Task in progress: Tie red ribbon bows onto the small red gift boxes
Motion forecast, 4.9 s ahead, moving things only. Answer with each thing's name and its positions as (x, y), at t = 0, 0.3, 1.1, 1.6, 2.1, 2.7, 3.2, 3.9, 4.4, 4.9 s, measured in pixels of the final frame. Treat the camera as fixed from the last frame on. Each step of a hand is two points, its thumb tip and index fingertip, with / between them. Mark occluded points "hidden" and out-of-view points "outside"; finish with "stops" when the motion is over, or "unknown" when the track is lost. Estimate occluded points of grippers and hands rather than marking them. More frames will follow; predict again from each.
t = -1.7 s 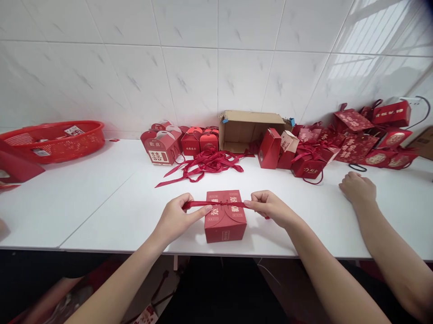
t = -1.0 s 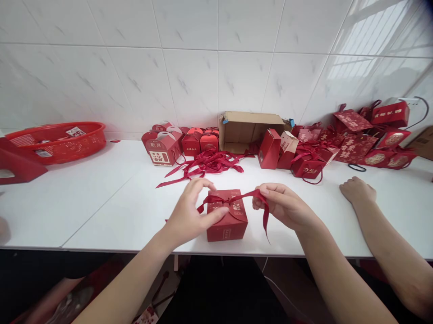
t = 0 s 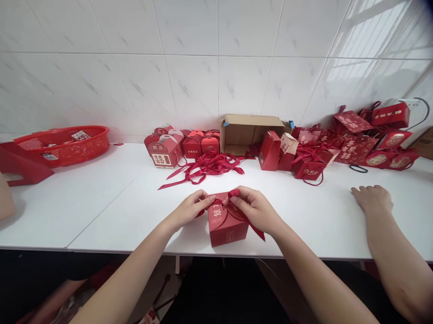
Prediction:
red gift box with gold characters: (227, 221) (226, 222) (225, 224) (226, 223) (227, 224) (225, 223) (226, 231) (224, 235) stops
red satin ribbon: (229, 199) (225, 198) (227, 197) (227, 196) (227, 198) (229, 199) (226, 207) (225, 214) (220, 216) (220, 216)
left hand: (216, 195)/(210, 203) (215, 199)/(202, 209) (226, 196)/(224, 190) (224, 202)/(218, 198) (222, 199)/(219, 199) (227, 203)/(227, 197) (220, 203)/(225, 203) (216, 211)/(225, 210) (217, 208)/(220, 210) (212, 212)/(219, 214)
right hand: (231, 197)/(228, 204) (227, 198)/(222, 200) (224, 199)/(230, 211) (229, 196)/(234, 199) (229, 200)/(226, 203) (230, 195)/(223, 200) (240, 206)/(236, 201) (232, 204)/(223, 197) (238, 218)/(215, 217) (234, 217)/(213, 222)

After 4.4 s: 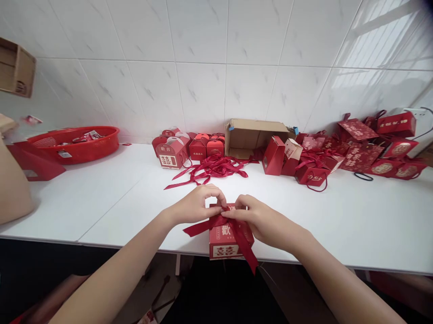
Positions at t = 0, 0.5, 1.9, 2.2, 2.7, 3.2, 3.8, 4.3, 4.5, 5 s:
red satin ribbon: (225, 216) (225, 216) (232, 214) (236, 213) (235, 213) (236, 211) (236, 212) (233, 211) (235, 211) (236, 214)
left hand: (223, 208)/(225, 211) (218, 212)/(225, 214) (237, 207)/(225, 213) (237, 210)/(230, 214) (235, 215)/(223, 211) (236, 211)/(224, 214) (235, 215)/(229, 214) (232, 204)/(220, 211) (235, 210)/(226, 212) (234, 213)/(229, 213)
right hand: (243, 219)/(220, 217) (239, 218)/(219, 222) (243, 211)/(239, 212) (245, 208)/(243, 210) (243, 211)/(238, 203) (244, 203)/(246, 211) (250, 204)/(255, 214) (248, 203)/(253, 213) (248, 201)/(252, 213) (245, 205)/(257, 218)

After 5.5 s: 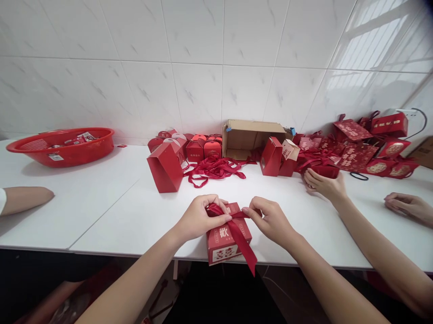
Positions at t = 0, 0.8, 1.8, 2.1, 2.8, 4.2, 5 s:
red gift box with gold characters: (228, 236) (322, 171) stops
red satin ribbon: (233, 218) (329, 161) stops
plain red tapered box: (165, 168) (165, 168) (172, 171) (207, 201) (229, 210) (222, 233) (249, 234)
left hand: (230, 217)/(223, 217) (214, 232)/(215, 217) (165, 164)/(163, 163) (203, 198)/(204, 193) (222, 213)/(199, 190) (222, 219)/(218, 224) (209, 220)/(205, 204)
right hand: (245, 207)/(255, 219) (294, 204)/(330, 191) (272, 225)/(275, 211) (260, 223)/(264, 199) (251, 209)/(248, 208) (241, 216)/(237, 221) (271, 206)/(271, 216)

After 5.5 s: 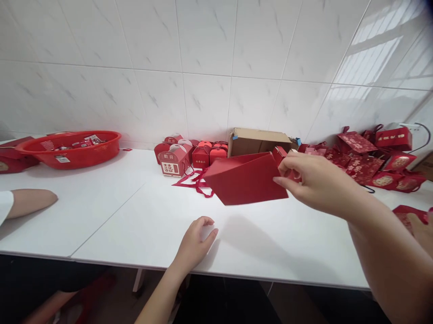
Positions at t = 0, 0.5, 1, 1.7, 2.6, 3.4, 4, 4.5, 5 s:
plain red tapered box: (247, 178) (293, 152) (348, 121) (273, 217) (272, 210) (264, 164) (269, 162) stops
left hand: (216, 228)/(215, 226) (213, 227)/(207, 214) (213, 228)/(209, 218) (209, 224)/(203, 219) (209, 224)/(205, 221) (210, 223)/(202, 232) (211, 223)/(202, 232) (184, 172)/(158, 162) (178, 180)/(159, 165)

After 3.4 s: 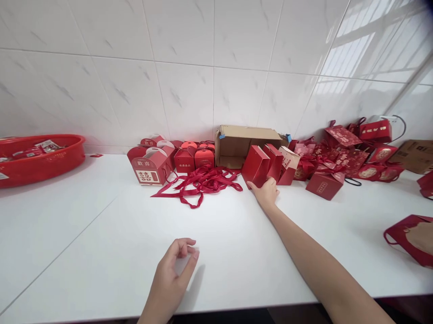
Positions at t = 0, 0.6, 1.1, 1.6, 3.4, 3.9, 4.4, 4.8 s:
red gift box with cord handle: (150, 167) (150, 167) (152, 168) (145, 175) (211, 237) (211, 237) (214, 236) (212, 264)
red satin ribbon: hidden hidden (229, 184) (230, 186) (296, 302) (286, 284) (358, 308) (293, 293)
left hand: (195, 249)/(185, 262) (196, 249)/(185, 262) (164, 181)/(130, 172) (153, 196)/(128, 179) unknown
right hand: (250, 182)/(265, 177) (253, 178)/(270, 175) (239, 190)/(238, 188) (236, 189)/(238, 193) (382, 235)/(377, 236) (346, 225)/(350, 216) (361, 253)/(354, 227) (300, 275)/(285, 282)

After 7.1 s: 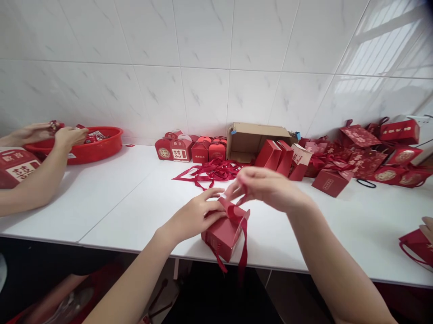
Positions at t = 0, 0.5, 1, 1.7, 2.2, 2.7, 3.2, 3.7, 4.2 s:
red satin ribbon: (242, 221) (242, 220) (244, 220) (227, 210) (220, 206) (222, 207) stops
left hand: (223, 212)/(226, 214) (212, 203)/(206, 198) (204, 196)/(208, 201) (179, 213)/(175, 220) (198, 201)/(201, 203) (194, 230)/(200, 232) (182, 204)/(193, 200) (192, 222)/(198, 232) (191, 228)/(181, 245)
right hand: (244, 176)/(246, 186) (216, 200)/(222, 208) (215, 201)/(219, 209) (255, 204)/(251, 202) (243, 231)/(241, 219) (248, 233)/(240, 232) (260, 202)/(256, 201) (255, 212)/(251, 224) (246, 217)/(246, 235)

